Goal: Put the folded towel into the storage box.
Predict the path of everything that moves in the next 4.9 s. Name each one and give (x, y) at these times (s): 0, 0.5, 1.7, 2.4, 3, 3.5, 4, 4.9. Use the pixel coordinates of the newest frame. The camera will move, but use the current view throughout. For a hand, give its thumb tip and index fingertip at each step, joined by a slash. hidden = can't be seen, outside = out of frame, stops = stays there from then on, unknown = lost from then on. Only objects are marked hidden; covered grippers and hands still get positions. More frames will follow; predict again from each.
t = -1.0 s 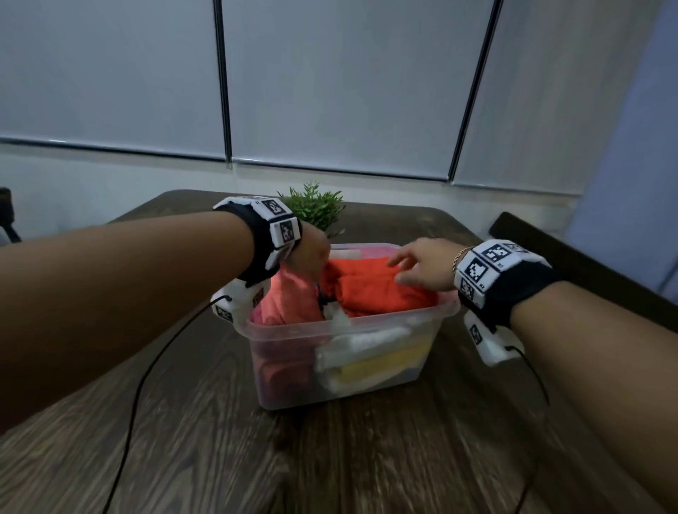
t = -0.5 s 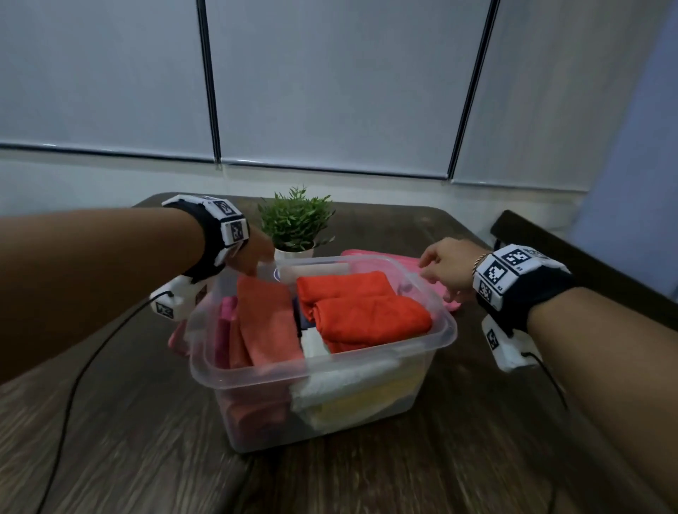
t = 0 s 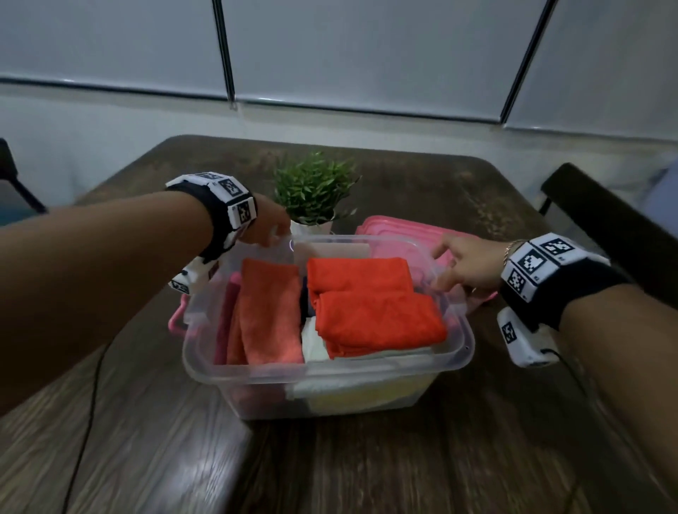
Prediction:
clear plastic storage box: (328, 334) (327, 319) (340, 320) (340, 320) (348, 386) (376, 389) (401, 373) (409, 355)
pink box lid: (424, 242) (424, 242) (461, 201) (353, 255) (348, 299) (375, 296) (412, 293) (420, 281)
left hand: (268, 238)/(275, 235) (265, 238)/(273, 234) (255, 272)/(252, 237) (220, 206)/(212, 198) (224, 281)/(204, 299) (262, 290)/(246, 303) (317, 258)/(311, 251) (332, 246)/(330, 239)
right hand: (439, 290)/(431, 262) (429, 270)/(432, 252) (527, 189)/(527, 193) (434, 161)/(426, 166) (444, 268)/(447, 278) (467, 274)/(464, 277) (517, 311)/(525, 303) (541, 281)/(540, 285)

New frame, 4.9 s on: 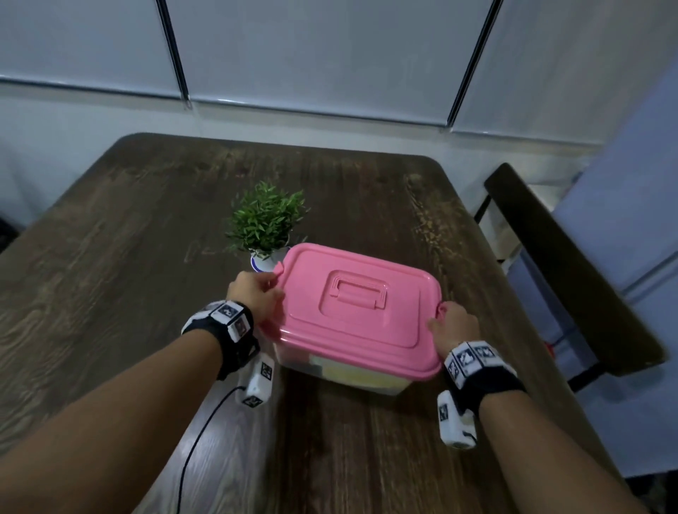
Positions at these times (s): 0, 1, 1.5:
clear plastic storage box: (344, 367) (365, 300) (362, 291)
pink box lid: (356, 305) (372, 243) (371, 237)
left hand: (281, 290)/(280, 281) (336, 277)/(333, 239) (335, 272)/(331, 233)
right hand: (433, 316)/(435, 317) (394, 284)/(405, 255) (393, 275)/(404, 246)

